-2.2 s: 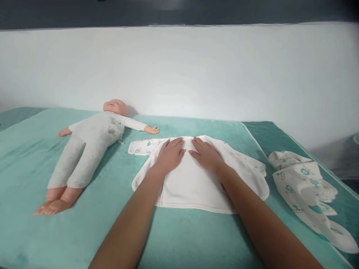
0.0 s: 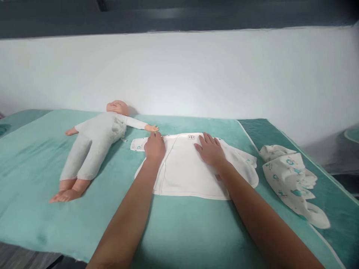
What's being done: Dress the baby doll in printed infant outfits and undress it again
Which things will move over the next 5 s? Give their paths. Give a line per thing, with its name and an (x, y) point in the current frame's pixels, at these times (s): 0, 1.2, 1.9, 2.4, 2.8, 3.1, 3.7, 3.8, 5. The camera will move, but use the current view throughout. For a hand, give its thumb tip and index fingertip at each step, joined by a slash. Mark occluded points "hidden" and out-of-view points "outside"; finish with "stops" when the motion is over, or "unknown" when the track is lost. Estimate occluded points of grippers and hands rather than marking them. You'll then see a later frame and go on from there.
baby doll with white cloth body: (96, 132) (96, 132) (96, 132) (96, 137) (101, 137) (162, 137) (195, 154) (195, 155) (206, 165)
white printed baby shirt: (190, 165) (193, 169) (193, 169) (193, 169) (193, 169) (193, 169) (193, 169) (193, 169) (178, 169)
left hand: (162, 138)/(162, 137) (159, 204)/(162, 183) (60, 181)/(38, 166) (76, 141)/(92, 146) (82, 142)/(98, 145) (147, 146)/(154, 140) (182, 157)/(184, 156) (178, 154)/(181, 155) (158, 145)/(156, 146)
right hand: (197, 145)/(200, 137) (236, 200)/(239, 180) (168, 196)/(174, 169) (114, 116)/(131, 114) (108, 114)/(121, 119) (161, 103)/(168, 108) unknown

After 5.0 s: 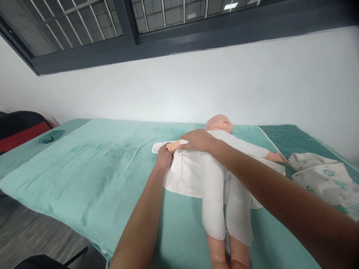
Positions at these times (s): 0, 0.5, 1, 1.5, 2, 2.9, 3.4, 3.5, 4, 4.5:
baby doll with white cloth body: (225, 168) (226, 169) (224, 166) (223, 162) (224, 165) (212, 158) (212, 157) (213, 157) (214, 157) (209, 156)
white printed baby shirt: (196, 172) (196, 171) (196, 171) (195, 170) (194, 168) (234, 175) (208, 163) (209, 163) (207, 161) (233, 175)
left hand: (177, 148)/(176, 148) (173, 146)/(172, 148) (181, 146)/(181, 149) (175, 148)/(174, 149) (183, 149)/(184, 151) (194, 126)/(194, 131) (221, 131)/(217, 136) (223, 126)/(219, 133) (214, 132)/(218, 132) (259, 143)/(258, 131)
right hand: (178, 147)/(186, 145) (181, 148)/(193, 148) (181, 149)/(188, 147) (183, 147)/(185, 136) (210, 136)/(207, 127) (230, 142)/(230, 139) (227, 144)/(226, 141) (227, 144)/(226, 141) (227, 146)/(226, 141) (233, 155)/(234, 148)

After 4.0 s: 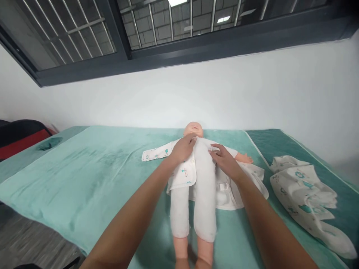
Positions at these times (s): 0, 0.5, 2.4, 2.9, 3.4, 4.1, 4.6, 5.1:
baby doll with white cloth body: (197, 162) (192, 162) (187, 159) (188, 162) (190, 165) stops
white printed baby shirt: (192, 166) (215, 177) hidden (217, 169) (195, 160) (192, 158) (194, 160) (195, 160)
left hand: (196, 139)/(200, 138) (236, 149)/(238, 137) (229, 153)/(219, 153) unknown
right hand: (209, 151)/(210, 147) (211, 161)/(213, 154) unknown

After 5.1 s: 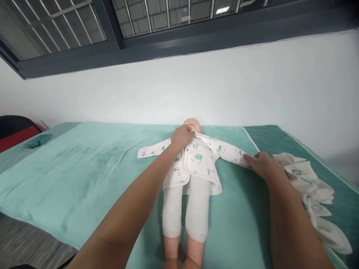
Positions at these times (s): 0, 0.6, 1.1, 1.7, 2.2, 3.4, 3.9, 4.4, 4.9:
left hand: (192, 133)/(190, 136) (195, 131)/(189, 133) (183, 138)/(184, 138) (167, 197)/(168, 182) (171, 187)/(174, 176) (166, 156)/(173, 156) (175, 145)/(182, 145) stops
right hand: (246, 155)/(254, 159) (255, 142)/(254, 142) (246, 141)/(248, 138) (198, 187)/(192, 176) (214, 183)/(216, 173) (201, 192)/(197, 191) (194, 137)/(198, 142) (198, 134)/(199, 139) (216, 155)/(211, 156)

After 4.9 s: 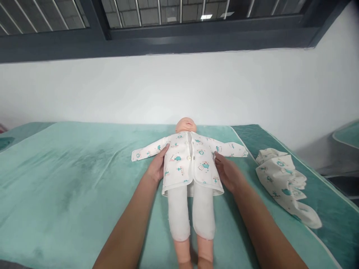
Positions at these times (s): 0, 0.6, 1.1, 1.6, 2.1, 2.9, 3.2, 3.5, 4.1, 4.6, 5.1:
baby doll with white cloth body: (189, 166) (183, 158) (176, 153) (178, 177) stops
white printed baby shirt: (190, 158) (184, 151) (178, 147) (182, 150) (156, 168) stops
white printed baby pants: (283, 180) (283, 180) (283, 180) (283, 180) (283, 180) (238, 155) (185, 174) (189, 220) (122, 259) (179, 221) (171, 209)
left hand: (171, 146)/(177, 145) (169, 142)/(175, 141) (153, 138)/(161, 137) (129, 148)/(125, 147) (146, 163)/(144, 155) (196, 201)/(196, 184) (128, 166)/(134, 153) unknown
right hand: (212, 153)/(207, 154) (199, 142)/(189, 145) (206, 139)/(198, 138) unknown

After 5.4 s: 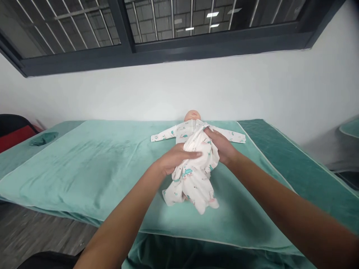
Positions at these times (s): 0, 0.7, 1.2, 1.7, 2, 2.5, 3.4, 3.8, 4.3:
white printed baby pants: (194, 170) (196, 159) (195, 158) (194, 157) (194, 154) (196, 192) (202, 193) (201, 176) (200, 161)
left hand: (203, 154)/(204, 149) (194, 134)/(200, 130) (201, 141)/(206, 138) (197, 130)/(206, 131) (207, 130)/(209, 132) (208, 177)/(204, 179) (211, 196)/(214, 181) (206, 171)/(206, 165) (201, 153)/(198, 151)
right hand: (203, 126)/(197, 130) (207, 130)/(192, 132) (213, 119)/(197, 122) (213, 128)/(196, 127) (221, 125)/(205, 128) (206, 186)/(201, 181) (217, 180)/(214, 176) (221, 172)/(221, 169) (215, 154)/(215, 153)

